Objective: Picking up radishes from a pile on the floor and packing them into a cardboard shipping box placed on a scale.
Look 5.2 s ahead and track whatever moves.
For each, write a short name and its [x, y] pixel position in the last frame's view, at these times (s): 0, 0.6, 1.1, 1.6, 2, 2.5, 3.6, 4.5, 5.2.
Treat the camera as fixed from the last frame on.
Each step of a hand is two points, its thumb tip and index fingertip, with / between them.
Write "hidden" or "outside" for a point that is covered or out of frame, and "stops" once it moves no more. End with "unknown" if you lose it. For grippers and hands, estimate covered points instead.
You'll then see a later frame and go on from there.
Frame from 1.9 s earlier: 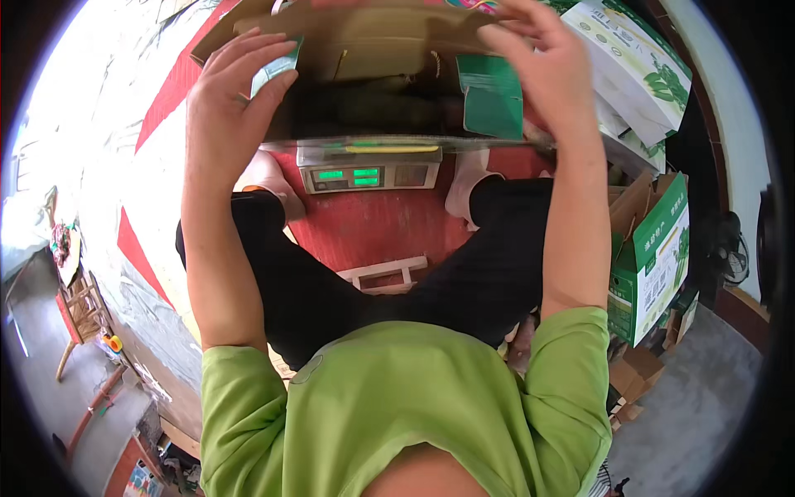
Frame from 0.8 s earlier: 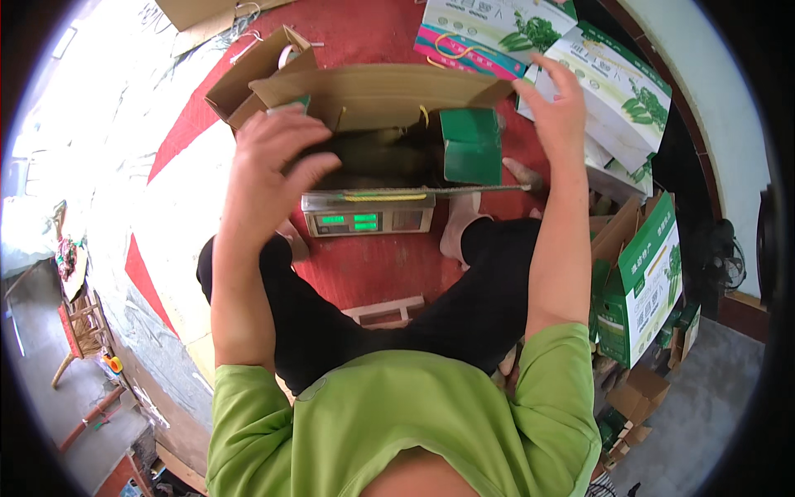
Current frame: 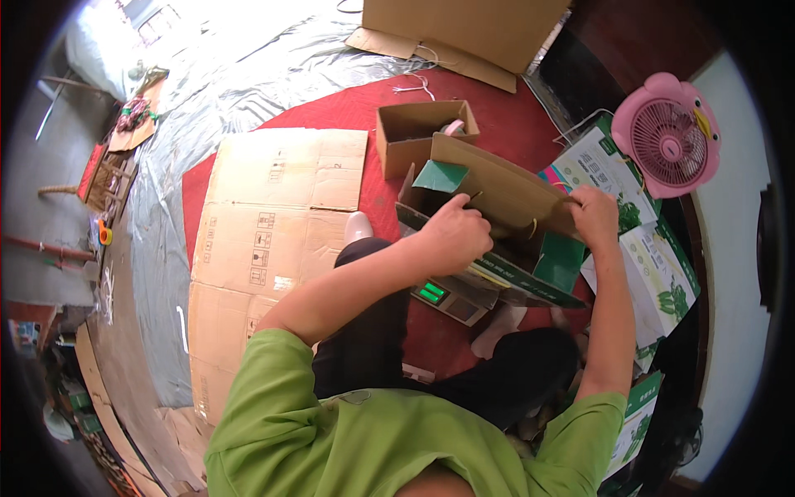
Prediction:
green and white cardboard box: [497, 224] [304, 180] [208, 330] [244, 377] hidden hidden hidden hidden hidden
green and white cardboard box: [634, 422] [634, 422] [634, 422] [634, 422] [634, 422] [634, 422] [656, 425] [566, 233] [511, 246]
left hand: [464, 253]/[467, 253] [267, 228]/[267, 233] [183, 361]/[184, 364] [178, 359]/[173, 347] [298, 248]/[308, 234] [523, 261]/[538, 259] [510, 259]/[520, 256] [495, 231]/[506, 227] [457, 274]/[470, 272]
right hand: [567, 206]/[573, 205] [380, 114]/[384, 109] [235, 295]/[234, 291] [225, 315]/[233, 306] [530, 214]/[530, 208] [560, 418]/[568, 426] [608, 479]/[609, 478] [626, 307]/[615, 295] [537, 276]/[528, 269]

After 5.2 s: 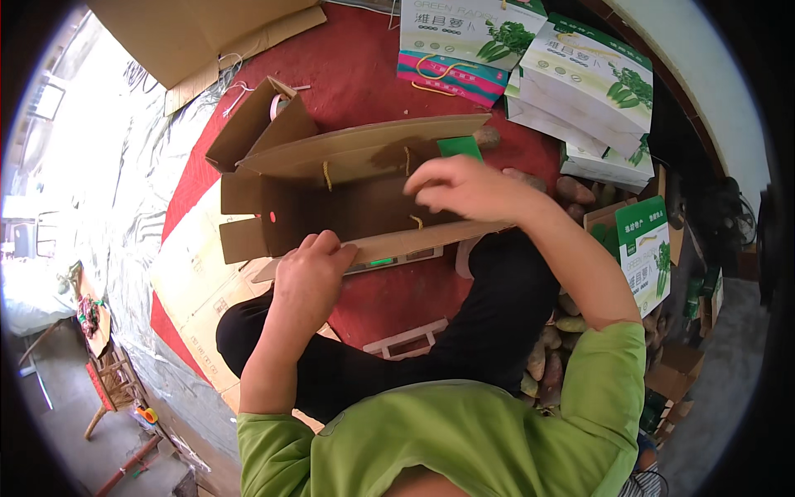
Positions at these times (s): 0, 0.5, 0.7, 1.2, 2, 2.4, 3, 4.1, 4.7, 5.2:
green and white cardboard box: [360, 199] [357, 200] [360, 193] [379, 183] [402, 183] [399, 177] [388, 175] [378, 182] [410, 190] [403, 181]
left hand: [339, 266]/[351, 252] [343, 268]/[353, 254] [336, 260]/[349, 243] [327, 252]/[341, 233] [330, 236]/[339, 226] [326, 249]/[336, 234] [343, 249]/[350, 234] [341, 238]/[348, 230] [340, 236]/[342, 230] [342, 242]/[345, 234]
right hand: [425, 198]/[413, 195] [376, 241]/[378, 235] [442, 207]/[440, 190] [483, 159]/[480, 129] [533, 218]/[538, 209] [525, 255]/[540, 240] [535, 237]/[536, 237] [400, 203]/[385, 171] [566, 269]/[571, 258] [540, 306]/[541, 298]

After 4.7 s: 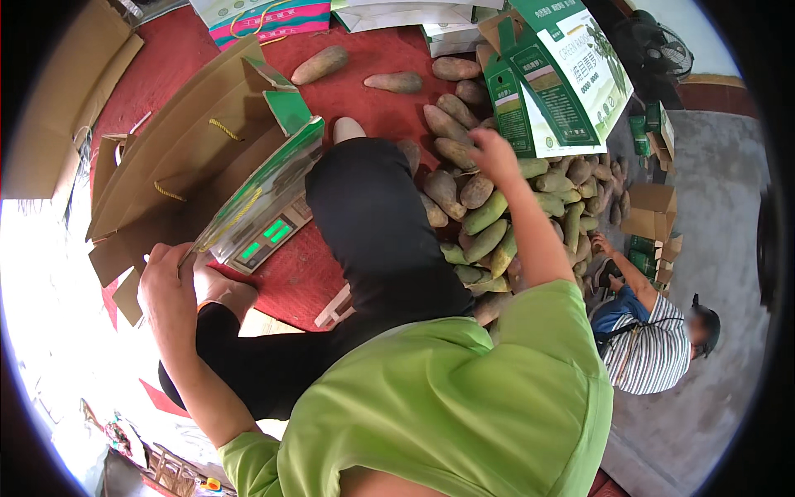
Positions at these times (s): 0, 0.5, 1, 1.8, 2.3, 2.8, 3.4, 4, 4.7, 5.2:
green and white cardboard box: [211, 174] [201, 174] [190, 190] [185, 196] [194, 176] [214, 168] [201, 174] [193, 191] [187, 195] [198, 175]
brownish radish: [477, 190] [475, 184] [474, 179] [221, 148] [267, 143] stops
dull green radish: [486, 240] [486, 240] [486, 240] [486, 240] [486, 240] [486, 240] [488, 199] [488, 149] [179, 195] [216, 193]
left hand: [186, 256]/[187, 248] [189, 261]/[190, 251] [196, 268]/[197, 253] [201, 274]/[200, 258] [188, 258]/[190, 247] [186, 258]/[188, 245] [192, 261]/[195, 247] [207, 278]/[202, 253] [207, 272]/[204, 251] [190, 273]/[194, 246]
right hand: [470, 151]/[471, 137] [467, 199]/[464, 190] [472, 189]/[480, 170] [210, 168]/[181, 131] [238, 102]/[229, 87] [494, 187]/[494, 183] [485, 255]/[474, 243] [491, 159]/[497, 130] [176, 210]/[154, 188] [298, 73]/[281, 45]

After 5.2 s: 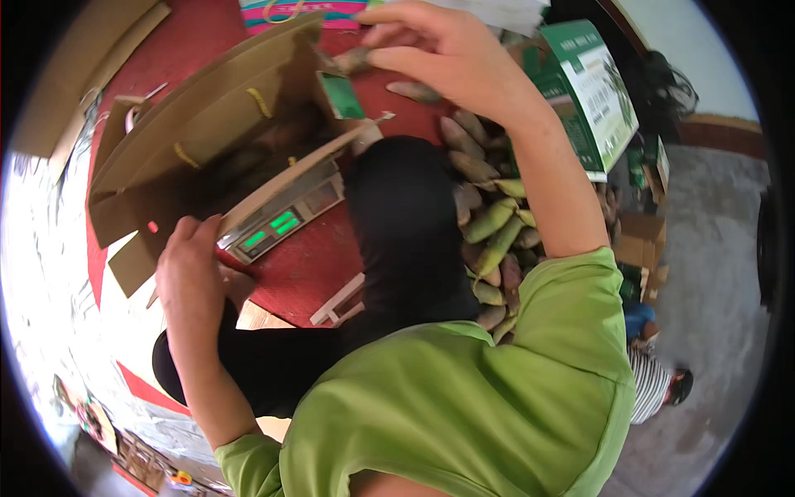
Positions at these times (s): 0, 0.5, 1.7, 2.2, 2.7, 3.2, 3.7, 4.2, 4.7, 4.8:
green and white cardboard box: [236, 143] [255, 139] [218, 161] [205, 172] [210, 163] [249, 143] [249, 136] [228, 158] [223, 162] [222, 164]
yellow-green radish: [499, 246] [499, 246] [494, 208] [231, 90] [248, 184] [246, 178] stops
thick green radish: [489, 220] [489, 220] [489, 220] [489, 220] [489, 220] [489, 220] [489, 220] [481, 220] [493, 62] [481, 12]
left hand: [210, 247]/[217, 219] [201, 236]/[208, 214] [228, 267]/[219, 233] [228, 262]/[218, 235] [223, 256]/[222, 232] [219, 236]/[214, 222] [221, 235]/[214, 222] [227, 248]/[225, 233] [239, 258]/[230, 230] [241, 260]/[230, 232]
right hand: [383, 61]/[366, 30] [517, 226]/[519, 225] [499, 225]/[500, 212] [331, 101]/[291, 44] [221, 204]/[211, 168] [477, 125]/[475, 104] [493, 236]/[486, 226] [488, 232]/[486, 212] [508, 103]/[527, 57] [508, 76]/[523, 7]

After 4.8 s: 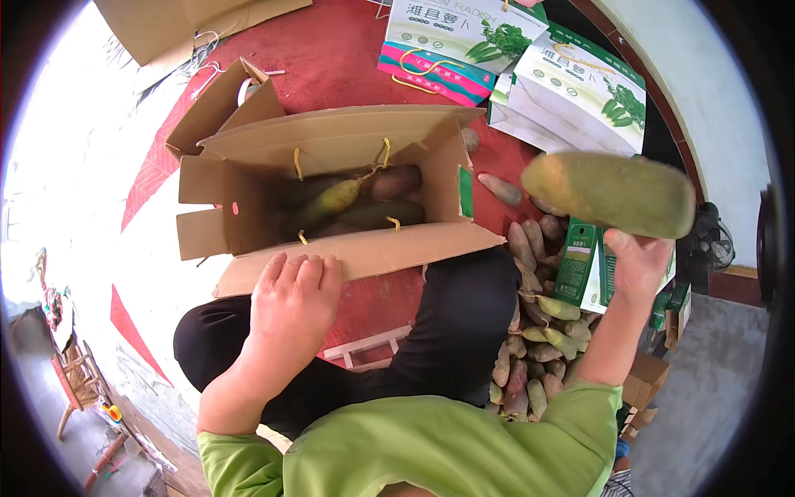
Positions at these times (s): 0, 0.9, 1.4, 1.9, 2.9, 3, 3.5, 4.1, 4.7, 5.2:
green and white cardboard box: [342, 199] [320, 208] [325, 202] [359, 190] [378, 186] [374, 185] [369, 190] [345, 196] [369, 203] [371, 190]
thick green radish: [607, 194] [332, 193] [290, 192] [321, 194] stops
tapered green radish with long root: hidden hidden hidden [565, 333] [557, 345] [555, 344] [523, 335] [480, 165] [350, 207] [350, 207]
left hand: [323, 290]/[325, 262] [332, 300]/[334, 268] [330, 291]/[334, 265] [307, 270]/[319, 242] [313, 248]/[322, 225] [309, 249]/[318, 228] [327, 268]/[338, 248] [332, 277]/[340, 254] [322, 264]/[327, 244] [321, 257]/[318, 233]
right hand: [597, 233]/[627, 177] [355, 213]/[347, 180] [311, 202]/[298, 174] [527, 178]/[527, 147] [552, 325]/[541, 330] [549, 328]/[541, 332] [514, 359]/[507, 356] [544, 252]/[520, 217] [548, 204]/[531, 185] [525, 291]/[521, 291]

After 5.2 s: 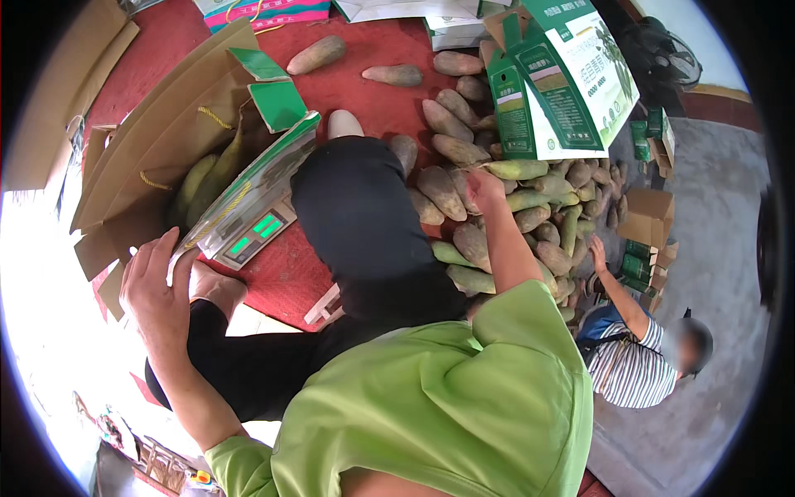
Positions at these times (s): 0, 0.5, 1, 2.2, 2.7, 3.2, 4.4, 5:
green and white cardboard box: [199, 162] [185, 175] [180, 184] [173, 190] [178, 196] [180, 200] [202, 167] [195, 178]
light green radish with thin root: [517, 169] [527, 171] [537, 180] [257, 121] [234, 142] stops
right hand: [477, 167]/[473, 169] [504, 161]/[494, 162] [535, 194]/[530, 199] [211, 128]/[213, 102] [413, 50]/[412, 38] [488, 177]/[488, 174] [501, 211]/[498, 213] [507, 210]/[505, 209]

